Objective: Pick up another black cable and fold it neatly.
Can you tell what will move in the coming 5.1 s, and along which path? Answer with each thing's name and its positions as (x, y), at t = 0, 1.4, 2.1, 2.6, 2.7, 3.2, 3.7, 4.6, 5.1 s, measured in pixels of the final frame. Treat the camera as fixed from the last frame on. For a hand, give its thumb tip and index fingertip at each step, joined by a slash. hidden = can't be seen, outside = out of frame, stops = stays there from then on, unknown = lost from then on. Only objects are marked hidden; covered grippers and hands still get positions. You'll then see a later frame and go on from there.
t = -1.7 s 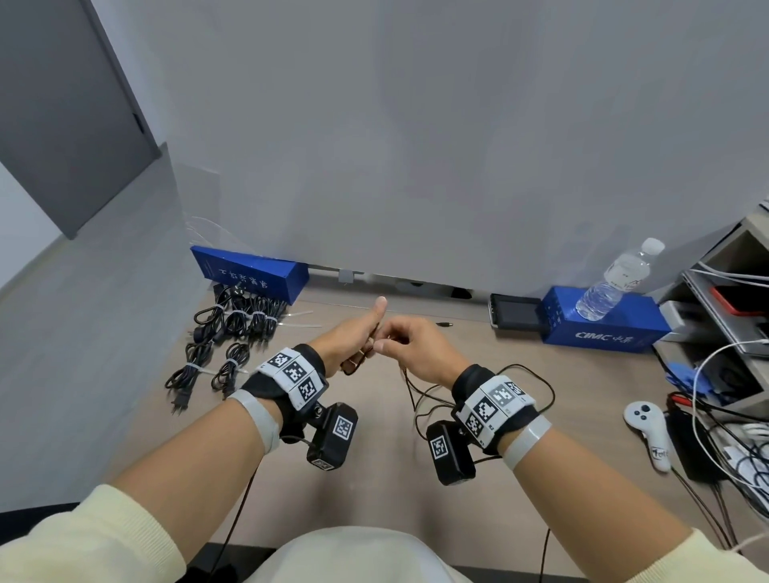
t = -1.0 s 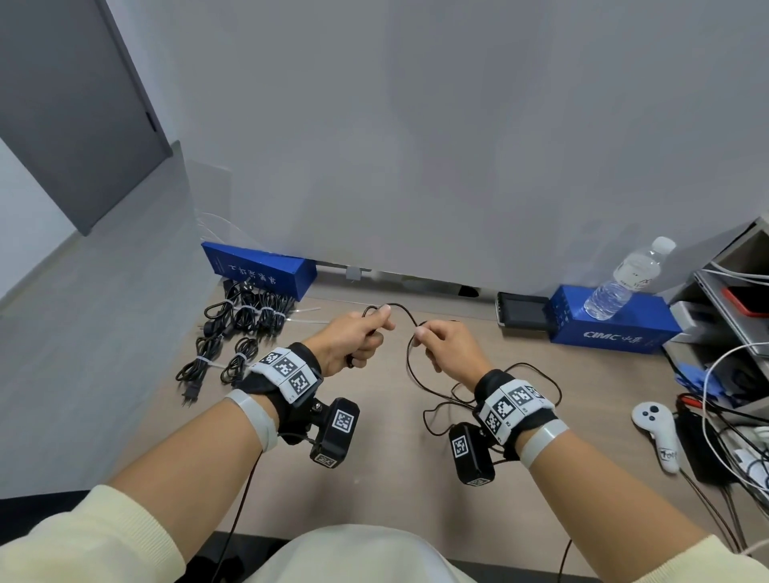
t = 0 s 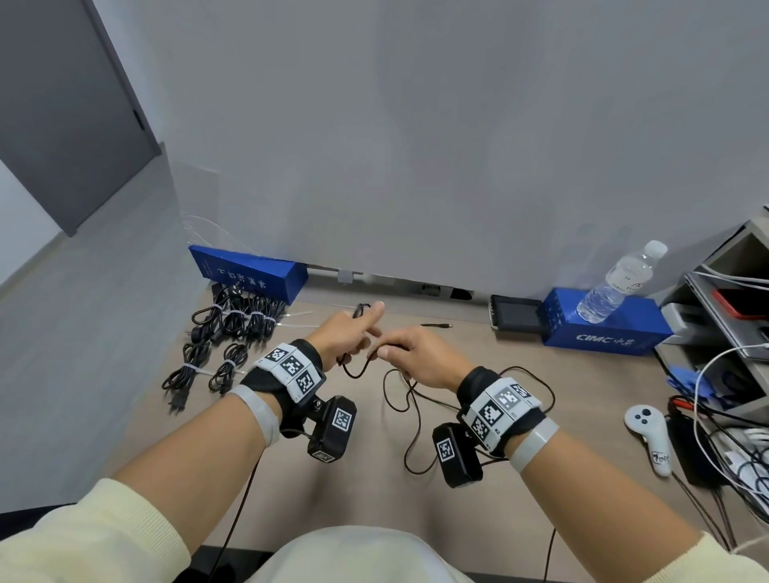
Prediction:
black USB cable: (358, 344) (354, 304) (369, 347) (363, 321) (365, 321) (345, 306) (379, 328) (377, 358) (356, 328)
left hand: (380, 298)/(379, 335) (344, 265)/(358, 282) (406, 310)/(393, 355) (387, 300)/(393, 319) (395, 303)/(398, 320) (323, 263)/(340, 281) (400, 306)/(389, 329) (405, 346)/(408, 355) (366, 297)/(367, 313)
right hand: (380, 350)/(374, 360) (387, 331)/(377, 346) (395, 314)/(402, 327) (405, 323)/(405, 341) (394, 328)/(395, 348) (388, 340)/(378, 352) (392, 351)/(386, 362) (402, 363)/(400, 377) (414, 386)/(404, 391)

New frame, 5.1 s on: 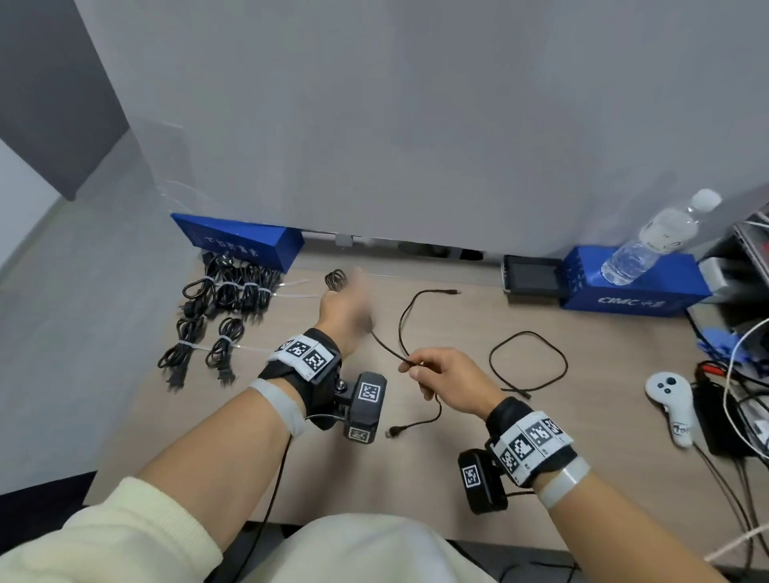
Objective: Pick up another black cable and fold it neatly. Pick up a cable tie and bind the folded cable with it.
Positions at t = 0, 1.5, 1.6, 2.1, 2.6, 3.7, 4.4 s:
black USB cable: (348, 307) (350, 293) (350, 296) (356, 327) (357, 328) (285, 364) (138, 403)
left hand: (358, 270)/(360, 289) (358, 254)/(366, 271) (367, 261)/(369, 279) (385, 325)/(381, 328) (385, 327)/(381, 338) (317, 378)/(309, 371) (166, 400)/(166, 409)
right hand: (414, 367)/(402, 373) (381, 353)/(379, 356) (389, 356)/(381, 353) (384, 337)/(370, 336) (382, 321)/(381, 308) (265, 329)/(307, 346) (160, 384)/(175, 378)

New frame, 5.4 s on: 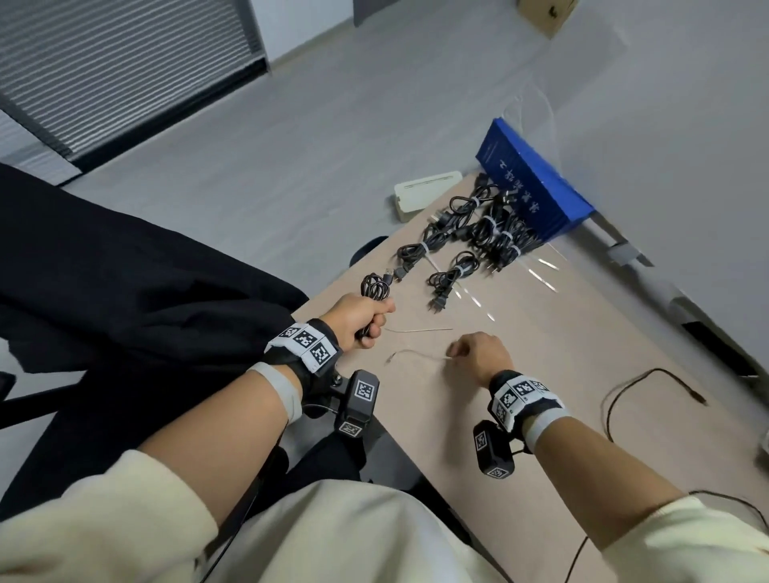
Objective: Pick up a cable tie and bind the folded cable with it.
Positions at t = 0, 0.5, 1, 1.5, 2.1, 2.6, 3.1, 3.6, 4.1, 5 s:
black USB cable: (373, 296) (586, 356) (735, 400) (732, 398) (716, 424) (694, 428) (691, 428) (696, 427) (691, 420) (713, 399)
white cable tie: (418, 353) (592, 371) (724, 418) outside (742, 428) (727, 438) (724, 440) (728, 439) (723, 444) (743, 453)
left hand: (388, 303)/(388, 310) (579, 360)/(576, 376) (694, 412)/(686, 415) (651, 390)/(670, 400) (638, 411)/(666, 442) (626, 418)/(641, 438) (622, 419)/(637, 440) (625, 420)/(640, 440) (622, 411)/(635, 426) (652, 395)/(675, 405)
right hand: (461, 361)/(453, 362) (587, 372)/(572, 367) (680, 416)/(666, 408) (747, 409)/(732, 402) (695, 411)/(697, 371) (684, 419)/(677, 389) (682, 419)/(674, 391) (679, 420)/(677, 389) (682, 411)/(684, 416) (732, 438)/(738, 450)

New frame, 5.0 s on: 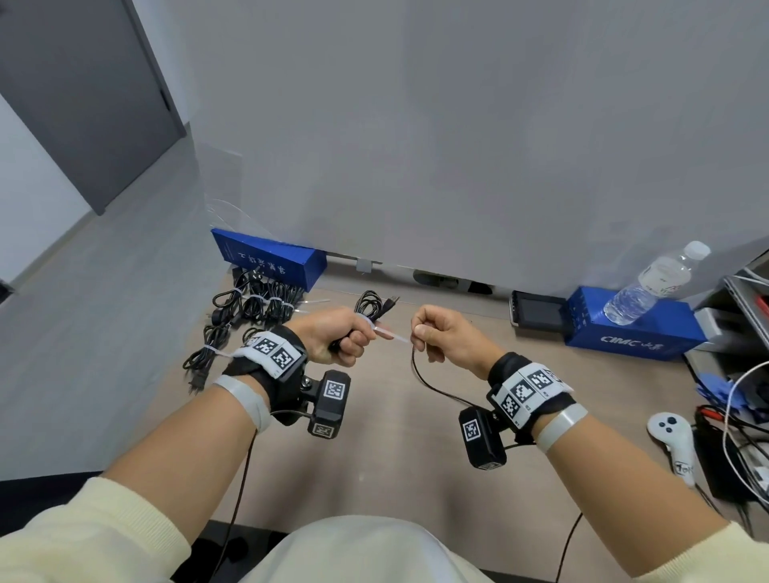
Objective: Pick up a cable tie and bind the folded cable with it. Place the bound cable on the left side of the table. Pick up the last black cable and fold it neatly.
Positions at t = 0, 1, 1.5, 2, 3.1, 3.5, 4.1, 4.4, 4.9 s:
black USB cable: (364, 316) (327, 319) (277, 309) (295, 347) (263, 352) (252, 354) stops
thin black cable: (463, 400) (463, 400) (463, 400) (463, 400) (463, 400) (463, 400) (518, 353) (474, 338) (391, 323)
white cable tie: (390, 334) (345, 331) (293, 289) (272, 349) stops
left hand: (370, 338)/(380, 334) (342, 334)/(324, 329) (283, 299)/(276, 310) (255, 324)/(249, 321) (264, 331)/(266, 325) (343, 346)/(347, 344) (439, 351)/(434, 353) (398, 318)/(398, 328) (384, 315)/(395, 331)
right hand: (418, 331)/(417, 335) (346, 336)/(358, 344) (306, 318)/(308, 317) (286, 344)/(301, 351) (362, 347)/(368, 343) (432, 358)/(465, 342) (452, 356)/(441, 363) (465, 345)/(455, 347) (413, 330)/(407, 344)

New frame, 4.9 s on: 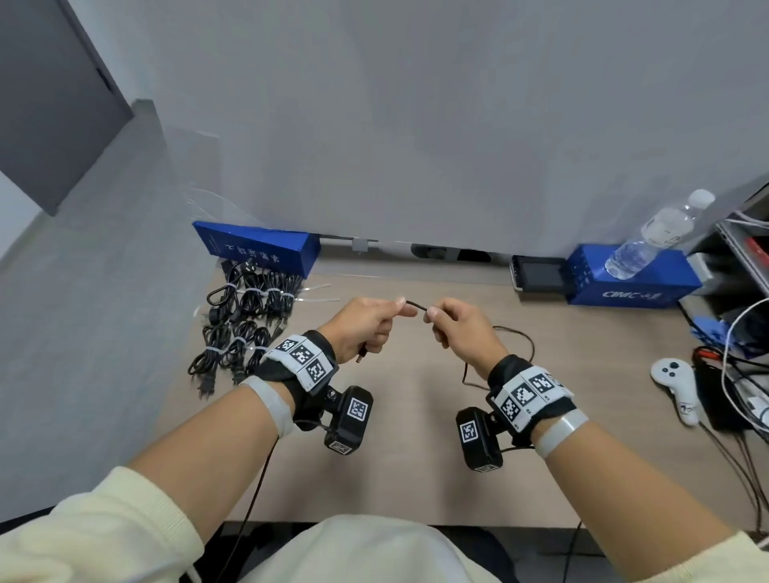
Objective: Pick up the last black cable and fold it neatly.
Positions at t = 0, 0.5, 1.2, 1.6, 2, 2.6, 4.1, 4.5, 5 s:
thin black cable: (423, 309) (427, 296) (396, 319) (419, 319) (419, 284) (392, 296) (393, 320) (373, 313) (365, 316)
left hand: (402, 298)/(414, 313) (419, 251)/(444, 274) (395, 249)/(402, 261) (433, 271)/(438, 328) (423, 288)/(438, 317) (392, 258)/(408, 283) (422, 293)/(427, 315) (366, 274)/(386, 297) (381, 270)/(378, 303)
right hand: (431, 310)/(427, 325) (427, 295)/(423, 317) (415, 320)/(405, 327) (416, 308)/(432, 304) (448, 288)/(451, 300) (418, 310)/(409, 321) (429, 320)/(429, 338) (415, 337)/(398, 341) (396, 345)/(383, 352)

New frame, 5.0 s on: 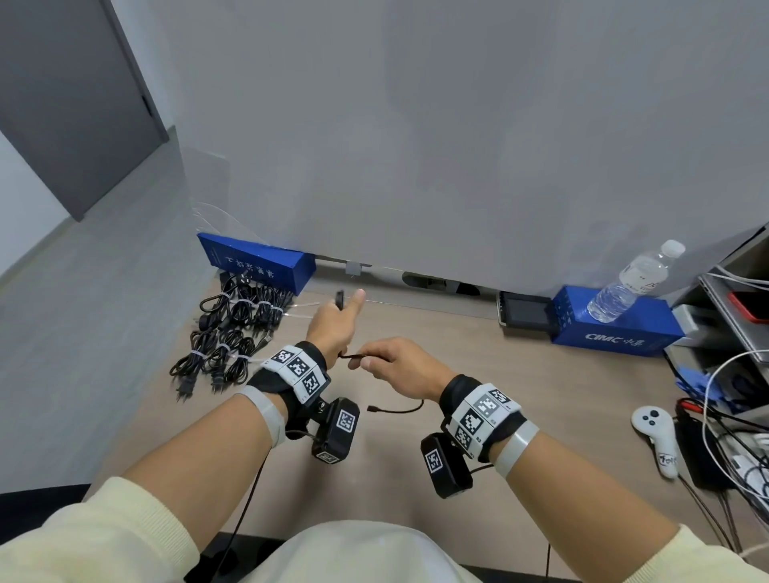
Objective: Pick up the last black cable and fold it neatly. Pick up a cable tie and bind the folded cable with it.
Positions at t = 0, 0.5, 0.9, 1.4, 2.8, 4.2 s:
thin black cable: (341, 331) (367, 344) (362, 334) (323, 332) (303, 384) (270, 418)
left hand: (359, 287)/(354, 318) (398, 341)/(396, 369) (386, 318)/(393, 332) (332, 292)/(335, 315) (319, 394)/(319, 405) (282, 412)/(284, 431)
right hand: (364, 359)/(351, 365) (401, 329)/(409, 337) (381, 357)/(377, 369) (366, 382)/(353, 382) (306, 382)/(311, 376) (288, 410)/(274, 416)

